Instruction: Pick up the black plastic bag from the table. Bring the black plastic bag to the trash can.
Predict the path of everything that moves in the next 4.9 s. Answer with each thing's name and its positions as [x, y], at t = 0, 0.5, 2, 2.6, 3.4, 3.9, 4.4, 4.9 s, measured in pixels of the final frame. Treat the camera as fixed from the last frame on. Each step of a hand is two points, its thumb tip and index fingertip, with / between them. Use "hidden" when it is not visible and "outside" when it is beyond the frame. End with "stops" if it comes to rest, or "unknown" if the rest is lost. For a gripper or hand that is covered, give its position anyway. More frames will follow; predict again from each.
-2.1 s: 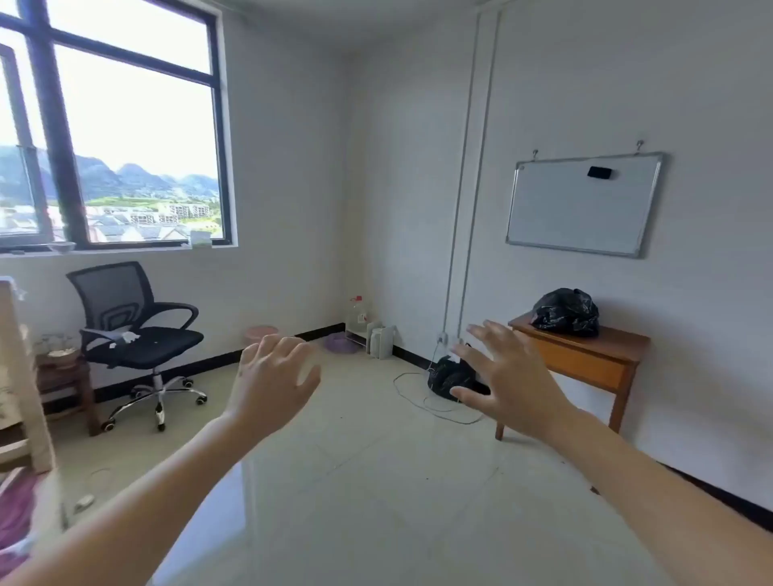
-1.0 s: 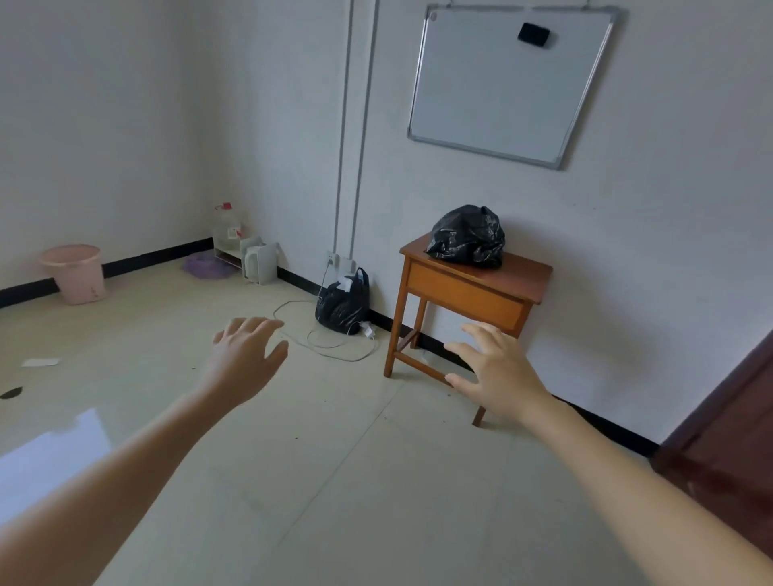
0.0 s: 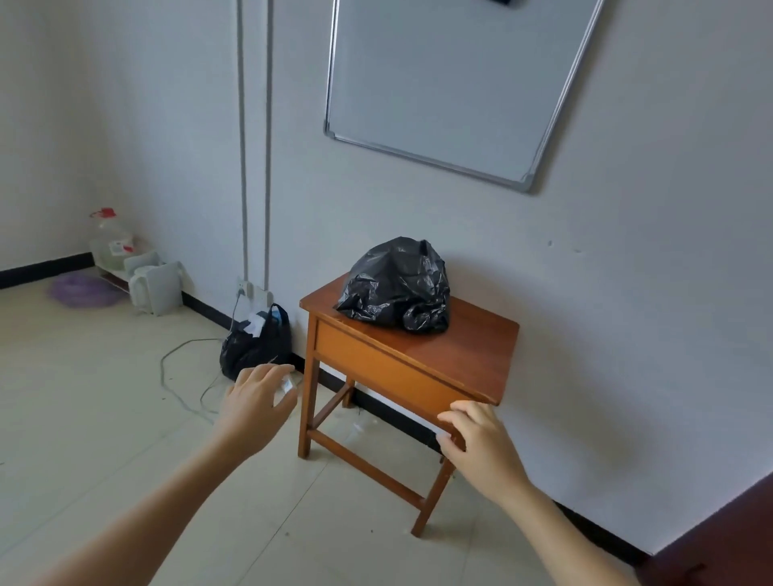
black plastic bag: [395, 286] [395, 286] [407, 303] [393, 319] [166, 373] [29, 326] outside outside
left hand: [298, 383]/[295, 359] [341, 299]/[334, 286] [411, 333]/[404, 335] [384, 327]/[357, 318] [109, 412]/[61, 386] outside outside outside
right hand: [439, 428]/[435, 408] [427, 323]/[427, 314] [417, 299]/[424, 275] [407, 318]/[396, 310] [202, 345]/[183, 344] [82, 303]/[67, 301] outside outside

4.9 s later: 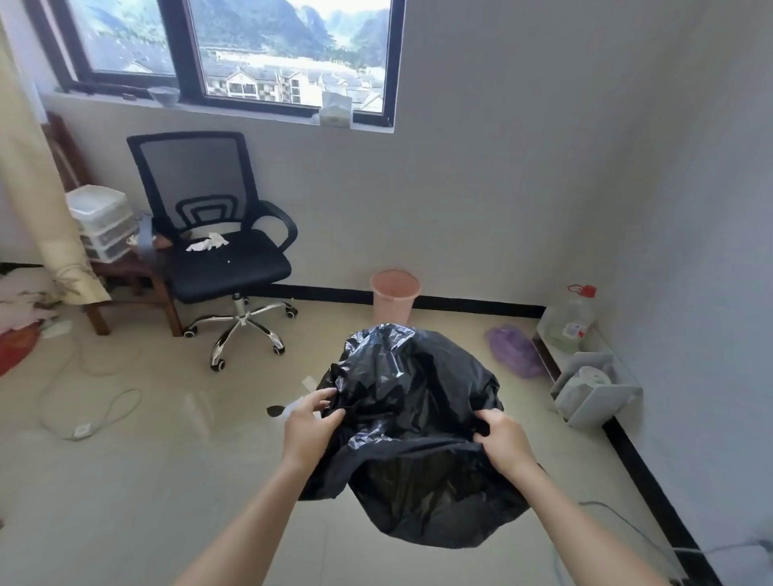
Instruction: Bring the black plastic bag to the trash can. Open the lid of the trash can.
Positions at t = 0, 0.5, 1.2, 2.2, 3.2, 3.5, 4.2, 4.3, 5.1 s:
black plastic bag: [411, 429] [389, 336] [399, 290] [413, 292] [394, 348] stops
left hand: [344, 414]/[339, 393] [340, 320]/[337, 313] [368, 265]/[365, 262] [399, 272]/[393, 276] [380, 331]/[375, 332] [377, 308]/[377, 309] [381, 301]/[380, 301] stops
right hand: [477, 433]/[471, 413] [434, 331]/[432, 322] [432, 283]/[437, 284] [426, 281]/[432, 284] [409, 322]/[410, 320] [397, 303]/[396, 296] [394, 310]/[393, 305] [393, 309]/[393, 305] [399, 268]/[399, 265]

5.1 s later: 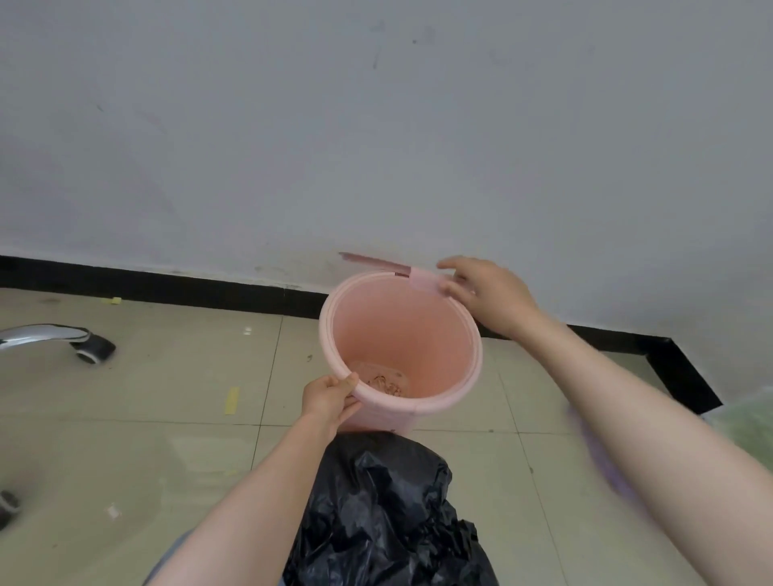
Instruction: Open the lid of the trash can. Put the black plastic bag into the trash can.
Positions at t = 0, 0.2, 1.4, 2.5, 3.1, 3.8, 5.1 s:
black plastic bag: [382, 514] [382, 514] [382, 514] [380, 577] [406, 560] [587, 492] [404, 423]
pink ring lid of the trash can: [408, 268] [433, 241] [415, 210] stops
left hand: [359, 377]/[355, 382] [355, 380]/[352, 382] [358, 367]/[352, 381] [362, 579]/[330, 532] [381, 551]/[373, 523] [547, 468]/[547, 441] [386, 386]/[373, 349]
right hand: [439, 280]/[435, 262] [467, 209]/[458, 203] [467, 331]/[465, 295] outside/[413, 523] [409, 558]/[420, 529] [632, 484]/[635, 493] [416, 387]/[418, 373]

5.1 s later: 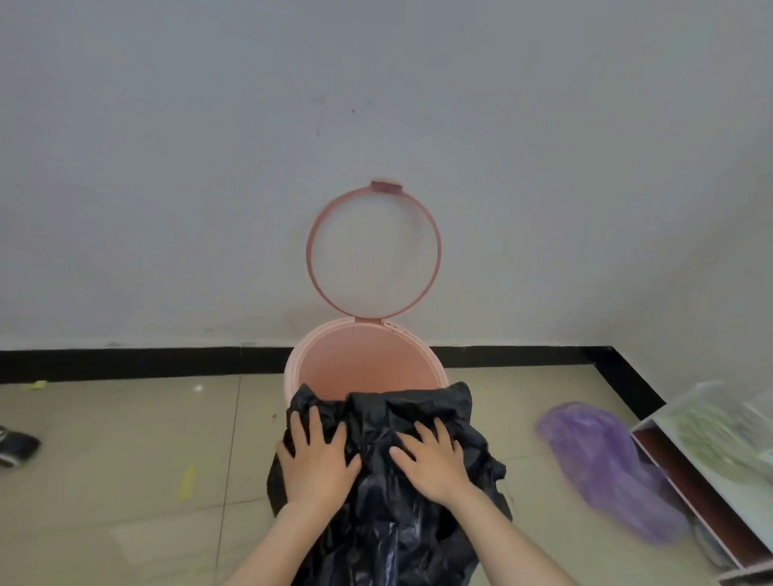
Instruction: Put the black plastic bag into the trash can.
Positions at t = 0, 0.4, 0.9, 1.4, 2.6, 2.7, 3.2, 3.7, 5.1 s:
black plastic bag: [384, 483] [385, 508] [395, 501] [382, 486] [397, 444] [400, 439] [409, 427] [422, 400] [394, 396]
left hand: [361, 445]/[343, 406] [319, 449]/[297, 426] [320, 412]/[301, 398] [380, 449]/[362, 410] [360, 472]/[357, 387] [367, 495]/[363, 390] [291, 468]/[339, 427] [398, 394]/[368, 337] [270, 460]/[296, 391]
right hand: [391, 442]/[392, 424] [406, 437]/[421, 425] [451, 419]/[449, 407] [397, 441]/[398, 430] [444, 415]/[421, 404] [437, 389]/[421, 381] [431, 391]/[451, 343] [458, 371]/[464, 345] [424, 376]/[424, 361]

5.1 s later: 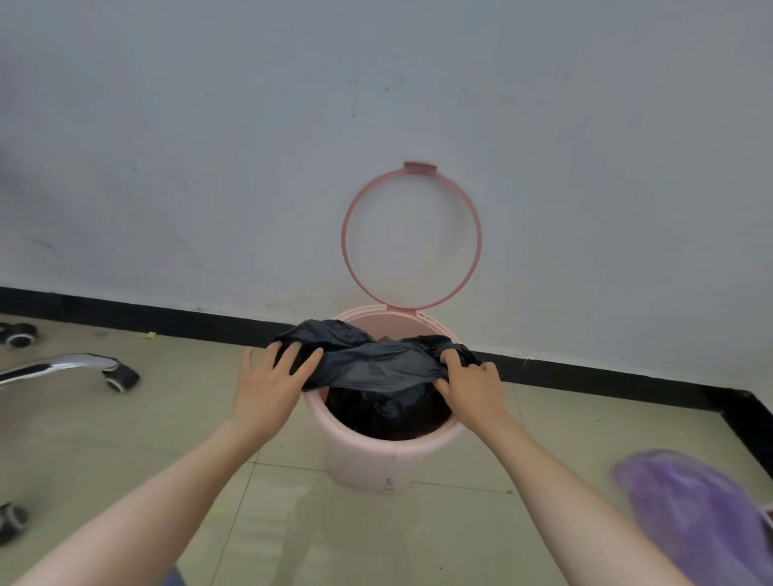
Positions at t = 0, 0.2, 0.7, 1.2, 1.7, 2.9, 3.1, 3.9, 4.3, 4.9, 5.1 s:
black plastic bag: [380, 375] [379, 374] [378, 379] [378, 388] [368, 391] [364, 403] [366, 404] [359, 433] [342, 449] [339, 453] [344, 463]
left hand: [272, 421]/[306, 361] [298, 403]/[311, 372] [317, 410]/[321, 362] [282, 386]/[309, 381] [322, 412]/[335, 400] [380, 469]/[386, 433] [388, 491]/[399, 458] [348, 538]/[359, 494] [353, 499]/[361, 464] [343, 520]/[354, 484] [337, 529]/[352, 494]
right hand: [437, 369]/[443, 355] [446, 406]/[437, 377] [422, 373]/[427, 403] [410, 412]/[394, 388] [392, 404]/[382, 377] [420, 482]/[418, 477] [470, 444]/[461, 440] [467, 467]/[468, 460] [424, 527]/[419, 484] [476, 440]/[480, 421] [436, 456]/[447, 454]

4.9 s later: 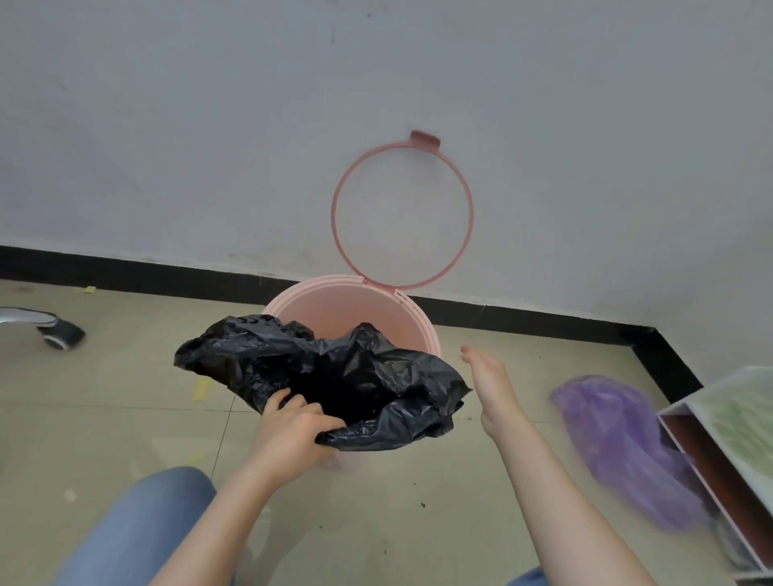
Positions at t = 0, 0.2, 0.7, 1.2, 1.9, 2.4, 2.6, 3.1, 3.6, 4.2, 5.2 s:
black plastic bag: [332, 383] [336, 392] [342, 397] [330, 406] [345, 418] [352, 412] [355, 402] [363, 413] [361, 422] [362, 420] [364, 413]
pink trash can: [350, 312] [350, 312] [357, 318] [361, 318] [372, 320] [380, 312] [388, 312] [378, 362] [366, 421] [365, 421] [370, 415]
left hand: [341, 439]/[348, 409] [337, 447]/[347, 417] [368, 435]/[355, 407] [267, 352]/[265, 359] [266, 305]/[255, 302] [296, 307]/[299, 306] [314, 288]/[323, 294] [305, 307]/[301, 313] [282, 334]/[307, 363] [293, 367]/[274, 338] [313, 385]/[297, 325]
right hand: [459, 362]/[459, 348] [421, 381]/[430, 379] [453, 350]/[452, 338] [426, 392]/[419, 354] [435, 389]/[420, 352] [420, 337]/[428, 321] [425, 330]/[417, 334] [448, 348]/[439, 353] [437, 351]/[429, 345] [468, 355]/[451, 363] [394, 429]/[386, 399]

